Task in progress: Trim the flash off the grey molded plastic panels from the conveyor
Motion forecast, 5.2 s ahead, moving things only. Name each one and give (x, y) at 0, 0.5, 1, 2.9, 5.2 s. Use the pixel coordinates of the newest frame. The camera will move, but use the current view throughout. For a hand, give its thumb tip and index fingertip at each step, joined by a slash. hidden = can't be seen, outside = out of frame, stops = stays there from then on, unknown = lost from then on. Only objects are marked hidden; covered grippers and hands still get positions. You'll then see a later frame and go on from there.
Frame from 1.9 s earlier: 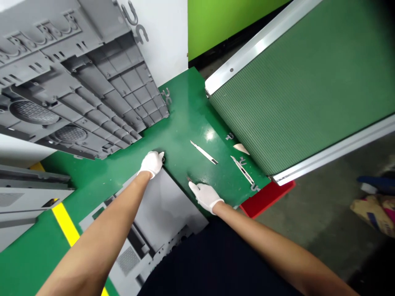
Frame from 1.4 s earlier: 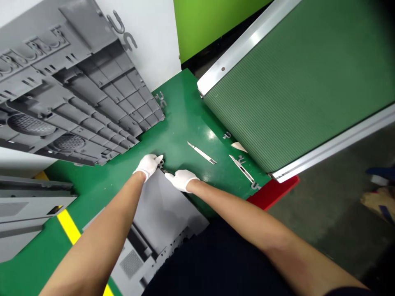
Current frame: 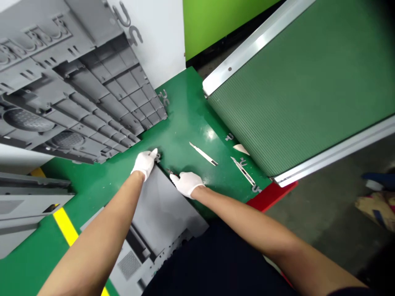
grey molded plastic panel: (150, 226) (152, 203) (152, 203) outside outside
black-handled side cutters: (171, 174) (194, 182) stops
grey hook-shaped plastic scrap: (157, 157) (209, 190) hidden hidden hidden
left hand: (157, 150)/(155, 161) (215, 179)/(209, 186) (260, 191)/(256, 182) outside outside
right hand: (170, 175)/(179, 183) (247, 183)/(253, 181) (289, 200)/(287, 198) (207, 164)/(211, 160) unknown

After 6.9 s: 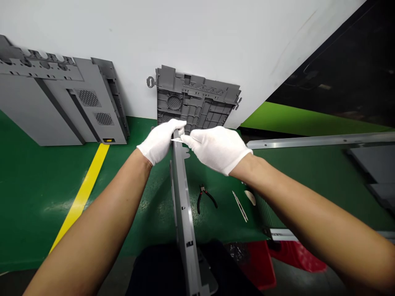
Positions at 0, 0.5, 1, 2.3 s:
right hand: (183, 138)/(194, 144) (183, 147)/(196, 147) (183, 140)/(199, 144) (185, 144)/(203, 147)

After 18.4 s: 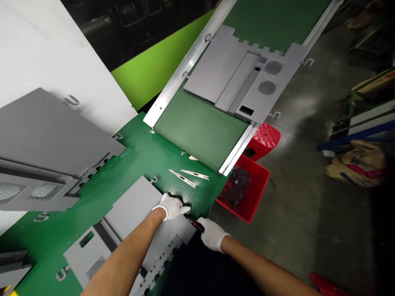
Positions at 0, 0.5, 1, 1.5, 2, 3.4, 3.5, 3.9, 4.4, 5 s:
black-handled side cutters: (196, 224) (193, 220) (190, 215) (190, 215) (189, 216) (187, 210) (187, 210) (187, 209) (186, 209) hidden
left hand: (191, 206)/(178, 214) (191, 204)/(178, 214) (190, 202)/(178, 213) (190, 203)/(179, 213) (190, 204)/(178, 212) (189, 198)/(181, 205) (189, 198)/(180, 205) stops
right hand: (205, 234)/(198, 229) (196, 226)/(199, 227) (189, 216)/(197, 223) (189, 216)/(197, 224) (188, 222)/(195, 222) (186, 213)/(195, 217) unknown

